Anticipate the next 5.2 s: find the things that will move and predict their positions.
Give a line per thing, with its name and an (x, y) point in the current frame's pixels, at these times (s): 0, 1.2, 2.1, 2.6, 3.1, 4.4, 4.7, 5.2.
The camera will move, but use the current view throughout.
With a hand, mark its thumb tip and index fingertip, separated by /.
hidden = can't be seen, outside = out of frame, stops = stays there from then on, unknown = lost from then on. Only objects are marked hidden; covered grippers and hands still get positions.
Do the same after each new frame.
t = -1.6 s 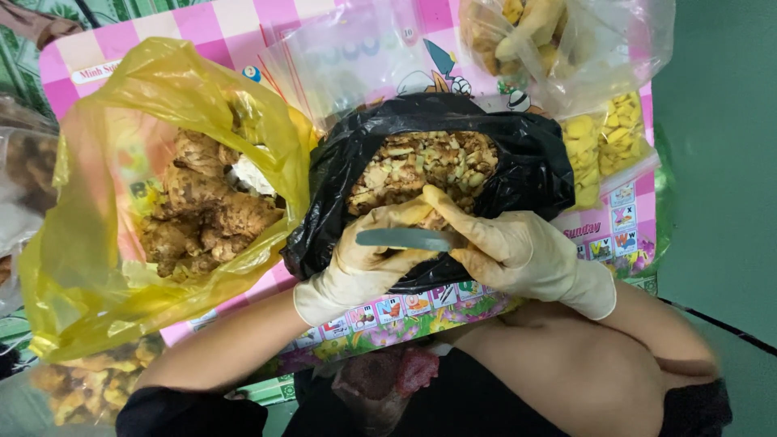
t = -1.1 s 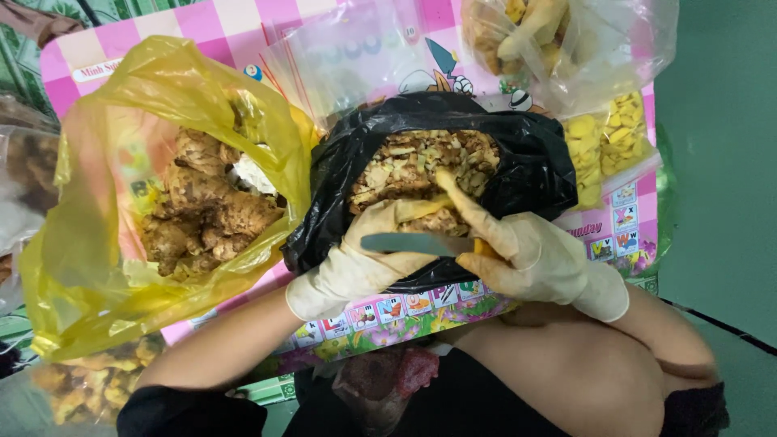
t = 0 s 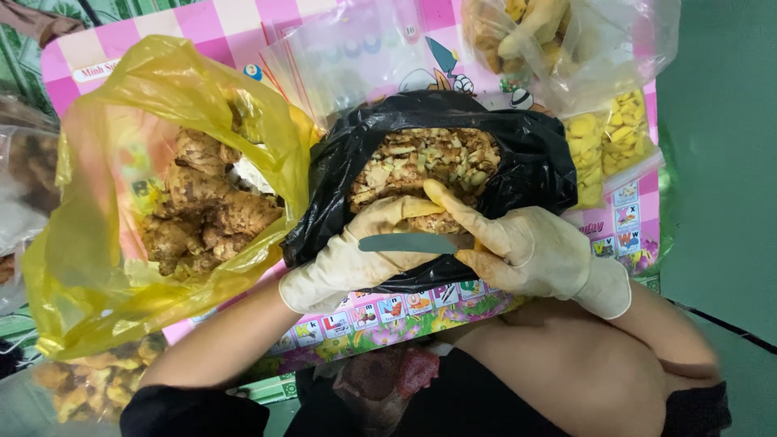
knife with yellow handle: (439, 244) (434, 239) (429, 226) (442, 212) (446, 225) (451, 192) (449, 181) (432, 191)
partly peeled ginger piece: (432, 225) (427, 223) (410, 231) (419, 223) (421, 214) (425, 217) (422, 217) (400, 218)
left hand: (416, 217)/(433, 211) (436, 249)/(441, 221) (434, 243)/(431, 211) (440, 249)/(439, 216) (438, 252)/(439, 212) (445, 248)/(446, 203) (435, 242)/(435, 198) (433, 234)/(414, 192)
right hand: (471, 259)/(439, 189) (459, 251)/(434, 186) (455, 237)/(435, 199) (468, 233)/(452, 200) (463, 249)/(449, 171) (479, 232)/(459, 196) (481, 226)/(465, 188) (471, 224)/(436, 165)

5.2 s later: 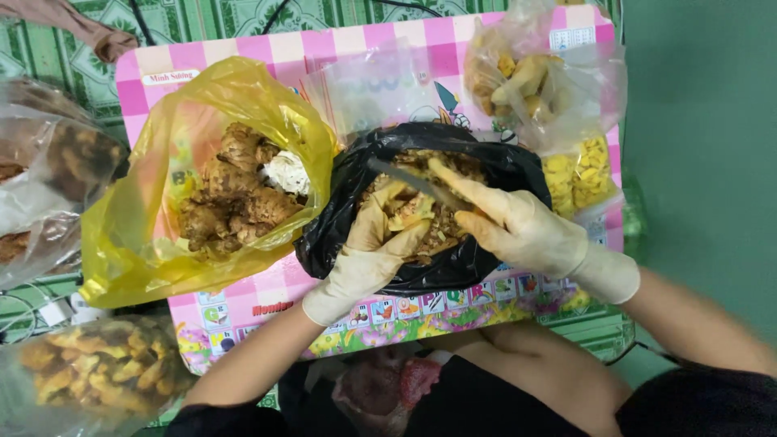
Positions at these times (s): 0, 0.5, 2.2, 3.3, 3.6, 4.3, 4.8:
knife with yellow handle: (439, 194) (419, 214) (423, 227) (436, 199) (437, 207) (421, 228) (428, 183)
partly peeled ginger piece: (410, 214) (403, 196) (410, 220) (410, 216) (409, 213) (414, 203) (408, 201)
left hand: (437, 231)/(425, 193) (414, 229)/(411, 196) (419, 234)/(427, 214) (413, 236)/(429, 206) (418, 236)/(430, 207) (416, 228)/(429, 204) (412, 224)/(418, 203)
right hand: (470, 224)/(445, 173) (446, 233)/(422, 175) (444, 237)/(412, 187) (456, 220)/(432, 174) (455, 222)/(441, 159) (439, 238)/(426, 185) (452, 207)/(431, 158)

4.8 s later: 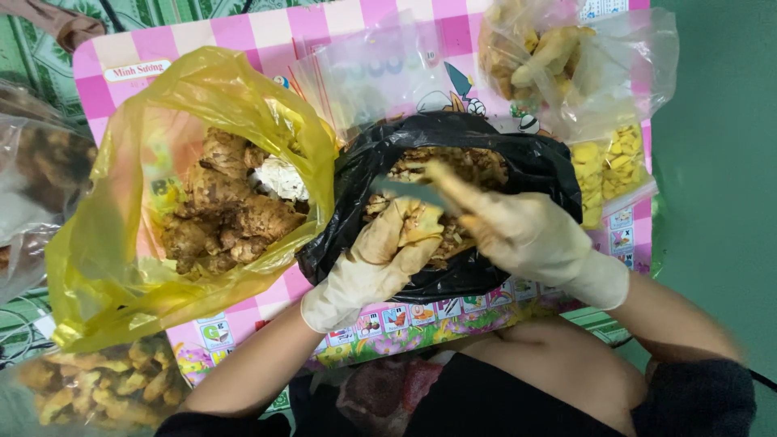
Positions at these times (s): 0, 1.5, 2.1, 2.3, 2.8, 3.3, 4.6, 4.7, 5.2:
knife with yellow handle: (441, 200) (453, 219) (456, 219) (456, 219) (456, 220) (459, 223) (442, 229) stops
partly peeled ginger piece: (420, 223) (394, 203) (393, 202) (394, 201) (395, 202) (398, 205) (392, 207) (392, 206) (386, 203)
left hand: (426, 249)/(432, 224) (412, 230)/(398, 172) (411, 223)/(398, 179) (410, 225)/(404, 183) (407, 227)/(395, 174) (410, 230)/(397, 182) (415, 235)/(400, 215) (409, 225)/(401, 219) (405, 219)/(402, 222)
right hand: (469, 224)/(444, 173) (483, 249)/(482, 234) (478, 251)/(477, 233) (486, 248)/(478, 229) (480, 245)/(479, 232) (470, 255)/(476, 241) (453, 231)/(483, 228) (452, 228)/(484, 227) (449, 233)/(452, 196)

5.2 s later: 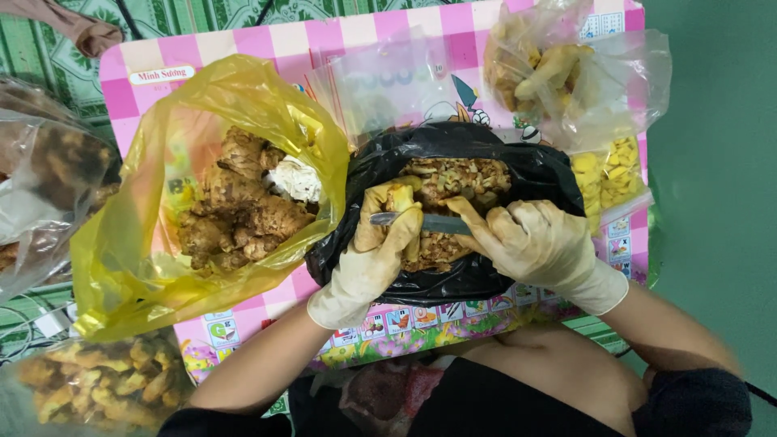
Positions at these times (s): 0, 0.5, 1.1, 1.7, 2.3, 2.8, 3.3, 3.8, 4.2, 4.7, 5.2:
knife with yellow handle: (447, 225) (449, 222) (453, 228) (457, 229) (460, 232) stops
left hand: (418, 216)/(414, 219) (406, 210)/(406, 213) (416, 223)/(413, 213) (428, 220)/(429, 201) (452, 266)/(449, 236) (448, 270)/(439, 264) (445, 272)/(439, 273) (443, 283)/(440, 280) (454, 303)/(433, 280) (450, 292)/(443, 291) (448, 291)/(449, 282)
right hand: (457, 232)/(461, 196) (458, 230)/(483, 208) (488, 214)/(472, 192) (485, 261)/(456, 186) (470, 302)/(434, 205) (441, 326)/(419, 234) (438, 335)/(415, 228) (421, 316)/(414, 225) (429, 298)/(419, 244) (426, 317)/(428, 230) (449, 298)/(446, 275)

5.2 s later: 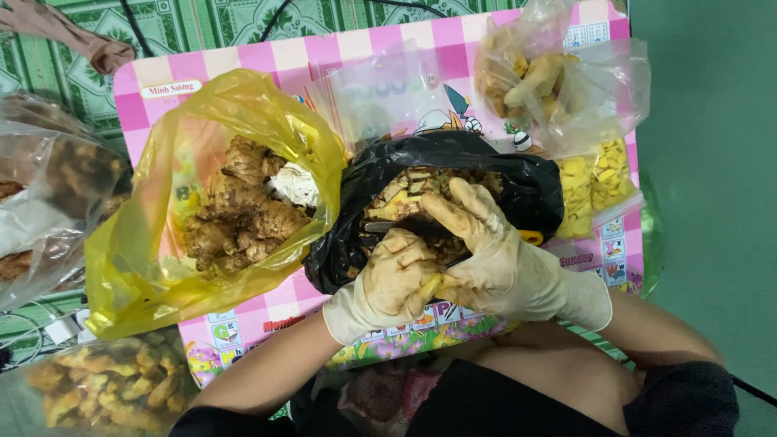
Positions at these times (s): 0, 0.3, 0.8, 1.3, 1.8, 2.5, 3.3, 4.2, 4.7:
left hand: (439, 284)/(440, 277) (446, 287)/(440, 277) (418, 261)/(423, 256) (440, 284)/(440, 270) (435, 285)/(440, 282) (429, 273)/(435, 276) (418, 262)/(401, 272) (437, 272)/(425, 283) (430, 257)/(435, 265)
right hand: (439, 290)/(437, 269) (433, 306)/(423, 293) (442, 268)/(429, 252) (463, 300)/(409, 264) (445, 327)/(404, 255) (448, 327)/(402, 245) (442, 344)/(418, 292) (427, 321)/(425, 299) (438, 278)/(428, 288)

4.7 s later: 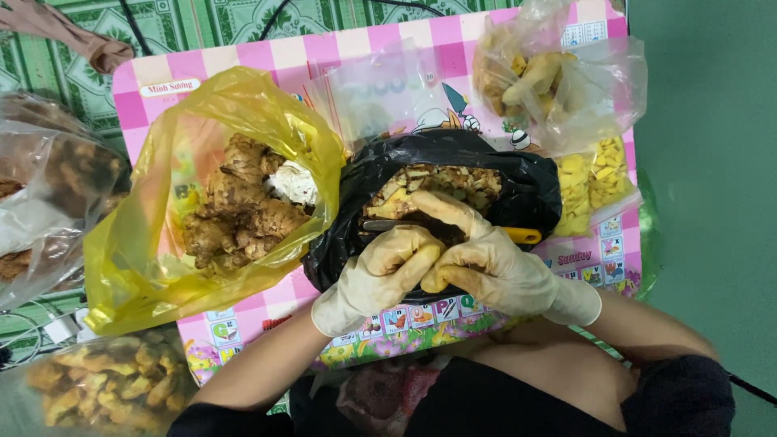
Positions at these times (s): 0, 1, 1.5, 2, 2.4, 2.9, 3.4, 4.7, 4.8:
left hand: (428, 255)/(433, 264) (437, 258)/(430, 252) (436, 260)/(416, 280) (434, 284)/(429, 291) (432, 282)/(422, 274) (439, 272)/(433, 275) (435, 269)/(408, 289) (417, 260)/(416, 262) (427, 265)/(411, 272)
right hand: (435, 276)/(426, 286) (418, 282)/(410, 224) (417, 319)/(407, 223) (422, 309)/(409, 244) (440, 288)/(429, 280) (439, 289)/(431, 266) (432, 320)/(420, 264) (422, 307)/(448, 295) (425, 322)/(442, 300)

